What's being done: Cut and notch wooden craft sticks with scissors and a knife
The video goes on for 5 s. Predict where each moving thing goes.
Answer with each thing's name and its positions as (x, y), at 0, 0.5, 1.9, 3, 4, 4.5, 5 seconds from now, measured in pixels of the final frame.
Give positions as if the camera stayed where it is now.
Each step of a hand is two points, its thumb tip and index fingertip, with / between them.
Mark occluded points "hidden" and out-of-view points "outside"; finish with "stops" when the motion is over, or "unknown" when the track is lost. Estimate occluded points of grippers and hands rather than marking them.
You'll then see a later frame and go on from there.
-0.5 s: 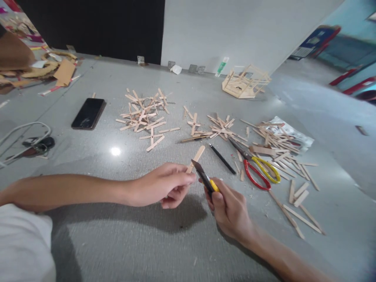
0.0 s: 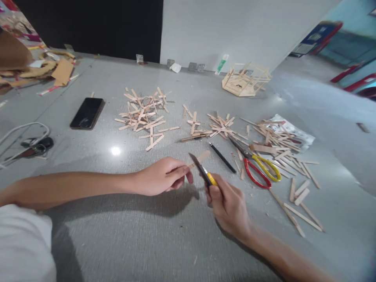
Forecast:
yellow and black utility knife: (205, 175) (218, 163) (194, 179) (193, 177) (192, 176) (193, 181) (192, 176)
wooden craft stick: (197, 161) (194, 177) (182, 164) stops
left hand: (194, 168)/(189, 187) (188, 182)/(182, 188) (175, 170)/(174, 171) stops
right hand: (209, 184)/(202, 179) (203, 171)/(206, 174) (198, 190)/(191, 168) (197, 189)/(190, 169) (202, 194)/(190, 168) (204, 198)/(188, 170) (204, 197)/(188, 168)

